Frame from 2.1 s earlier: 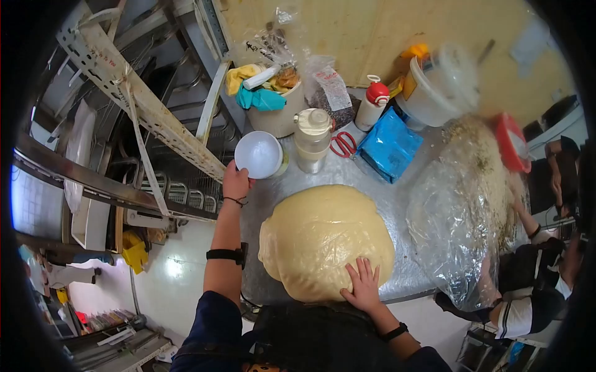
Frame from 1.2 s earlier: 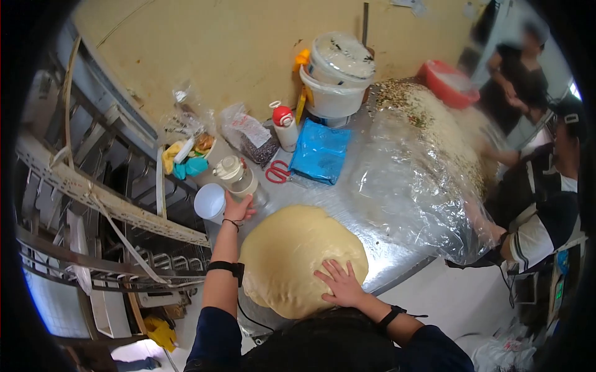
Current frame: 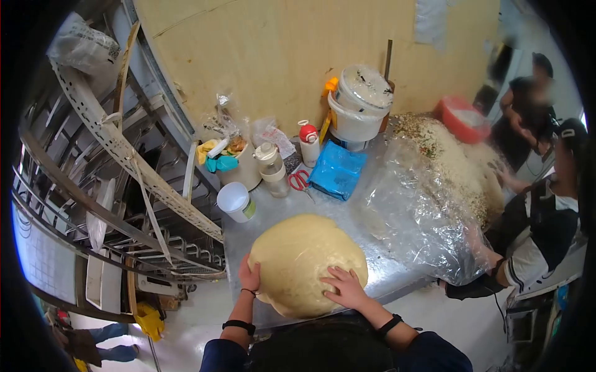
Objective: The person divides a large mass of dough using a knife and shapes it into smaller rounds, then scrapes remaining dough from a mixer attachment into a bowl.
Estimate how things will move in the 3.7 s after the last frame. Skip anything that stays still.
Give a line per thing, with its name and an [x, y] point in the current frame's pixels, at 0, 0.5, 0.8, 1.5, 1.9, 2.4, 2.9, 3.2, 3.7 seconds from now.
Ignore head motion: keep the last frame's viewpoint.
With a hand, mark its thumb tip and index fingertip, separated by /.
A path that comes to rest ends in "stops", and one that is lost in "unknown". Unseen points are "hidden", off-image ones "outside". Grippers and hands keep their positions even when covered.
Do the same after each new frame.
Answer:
large mass of dough: [307, 264] [306, 266] [306, 266] [304, 263] [283, 243] [292, 243] [291, 240] [295, 240] [301, 239]
left hand: [259, 265]/[249, 255] [261, 298]/[256, 293] [278, 314]/[281, 310] [291, 297]/[304, 293] [210, 250]/[226, 232] [253, 242]/[252, 235] [281, 294]/[255, 272] [268, 282]/[255, 266] [249, 265]/[246, 251]
right hand: [326, 297]/[323, 278] [369, 294]/[376, 279] [366, 287]/[362, 279] [335, 276]/[327, 272] [334, 212]/[315, 206] [311, 213]/[314, 206] [325, 262]/[327, 240] [333, 279]/[337, 254] [368, 292]/[376, 272]

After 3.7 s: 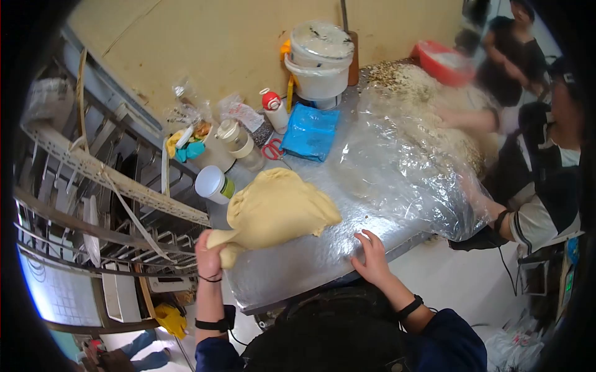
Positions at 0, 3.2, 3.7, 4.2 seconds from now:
left hand: [225, 246]/[219, 233] [408, 309]/[407, 305] [456, 295]/[455, 291] [498, 284]/[496, 284]
right hand: [354, 258]/[358, 235] [454, 345]/[457, 334] [500, 340]/[503, 331] [522, 334]/[522, 331]

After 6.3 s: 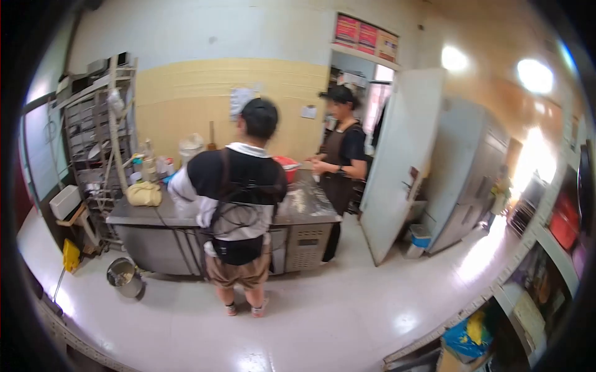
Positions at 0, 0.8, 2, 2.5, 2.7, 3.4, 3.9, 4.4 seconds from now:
black kitchen knife: hidden [188, 286] [118, 210] [130, 180] [137, 176] [149, 177] [138, 170] [126, 175]
clear plastic sheet: [201, 144] [201, 144] [201, 144] [201, 144] [201, 144] [162, 153] [155, 150] [155, 150]
left hand: outside outside [111, 270]/[111, 273] [122, 208]/[121, 205] [130, 192]/[129, 184] [152, 152]/[151, 143] [134, 195]/[138, 187] [131, 202]/[131, 199]
right hand: [365, 367]/[369, 364] [197, 302]/[204, 307] [131, 226]/[135, 229] [139, 198]/[141, 200] [144, 196]/[146, 198] [151, 199]/[153, 202] [144, 191]/[146, 193] [137, 195]/[139, 195]

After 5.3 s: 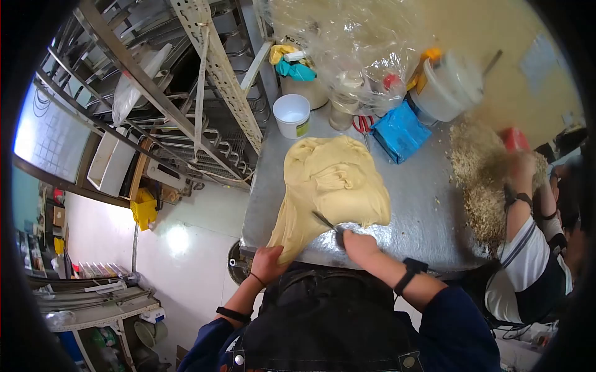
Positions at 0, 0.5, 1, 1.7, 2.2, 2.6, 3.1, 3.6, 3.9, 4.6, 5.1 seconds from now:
large mass of dough: [333, 186] [335, 182] [348, 177] stops
small round of dough: hidden hidden [285, 239] [294, 236] [253, 227] [327, 246] [357, 246] [303, 226] [352, 263] [375, 227] [338, 220]
black kitchen knife: [331, 226] [305, 206] [321, 230] [400, 227] stops
left hand: [289, 260]/[281, 254] [282, 270]/[272, 264] [263, 260]/[259, 250] [301, 247]/[299, 230] [234, 214]/[245, 203] [297, 215]/[328, 205] [343, 208]/[343, 184] [269, 193]/[298, 186] [322, 225]/[337, 229] [325, 198]/[363, 199] [300, 185]/[334, 186]
right hand: [350, 242]/[351, 239] [319, 220]/[320, 216] [330, 234]/[331, 231] [397, 250]/[405, 242] [380, 238]/[392, 220] [358, 253]/[328, 208] [396, 242]/[370, 220] [380, 221]/[380, 196] [378, 269]/[357, 213] [414, 226]/[391, 200] [373, 234]/[378, 201]

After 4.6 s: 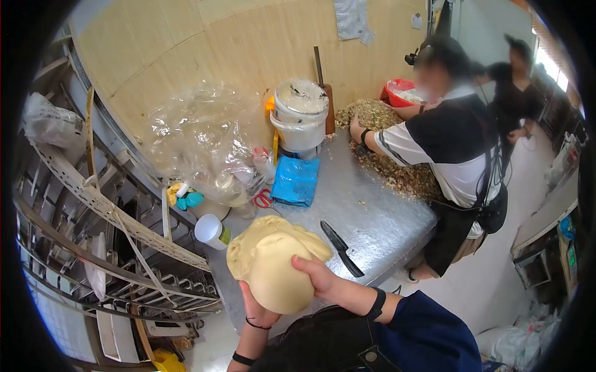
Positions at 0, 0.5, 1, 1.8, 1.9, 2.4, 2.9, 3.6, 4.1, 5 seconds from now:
small round of dough: [281, 274] [260, 286] [279, 292] [248, 300] [247, 298] [277, 308] [333, 291] [384, 255] [358, 249] [364, 255]
left hand: [239, 278]/[267, 261] [222, 280]/[246, 266] [295, 319]/[270, 293] [230, 295]/[229, 295] [230, 296]/[230, 296] [277, 313]/[269, 310] [327, 292]/[318, 289] [399, 273]/[386, 243] [306, 250]/[333, 228] [346, 261]/[334, 234]
right hand: [293, 256]/[275, 250] [284, 280]/[282, 254] [285, 273]/[280, 266] [260, 313]/[261, 277] [250, 321]/[256, 278] [276, 301]/[281, 299] [326, 290]/[319, 268] [373, 247]/[368, 244] [388, 249]/[370, 220] [366, 245]/[345, 225]

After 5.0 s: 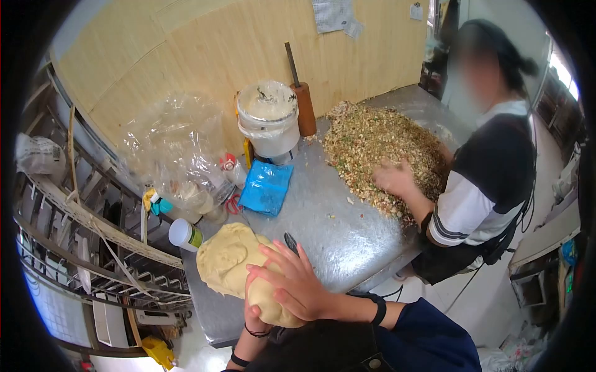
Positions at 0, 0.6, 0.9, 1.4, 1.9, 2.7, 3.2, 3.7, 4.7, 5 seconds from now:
small round of dough: [277, 299] [291, 279] [310, 279] [305, 273] [280, 271] [289, 259] [292, 211] [296, 209] [291, 218] [291, 218]
black kitchen knife: [292, 243] [292, 243] [292, 243] [292, 243] [292, 243] [292, 243] [292, 243] [292, 243] [297, 254] [305, 262]
left hand: [249, 305]/[260, 267] [213, 312]/[229, 254] [317, 302]/[311, 266] [294, 293]/[295, 251] [268, 285]/[267, 260] [272, 266]/[263, 249] [250, 273]/[256, 267] [253, 270]/[259, 266] [244, 302]/[233, 293] [269, 291]/[257, 267]
right hand: [274, 292]/[256, 267] [298, 260]/[286, 236] [302, 251]/[280, 235] [310, 251]/[291, 237] [306, 250]/[290, 252] [295, 249]/[294, 244] [301, 205]/[310, 184] [275, 216]/[276, 197] [301, 287]/[300, 266] [312, 283]/[315, 265]

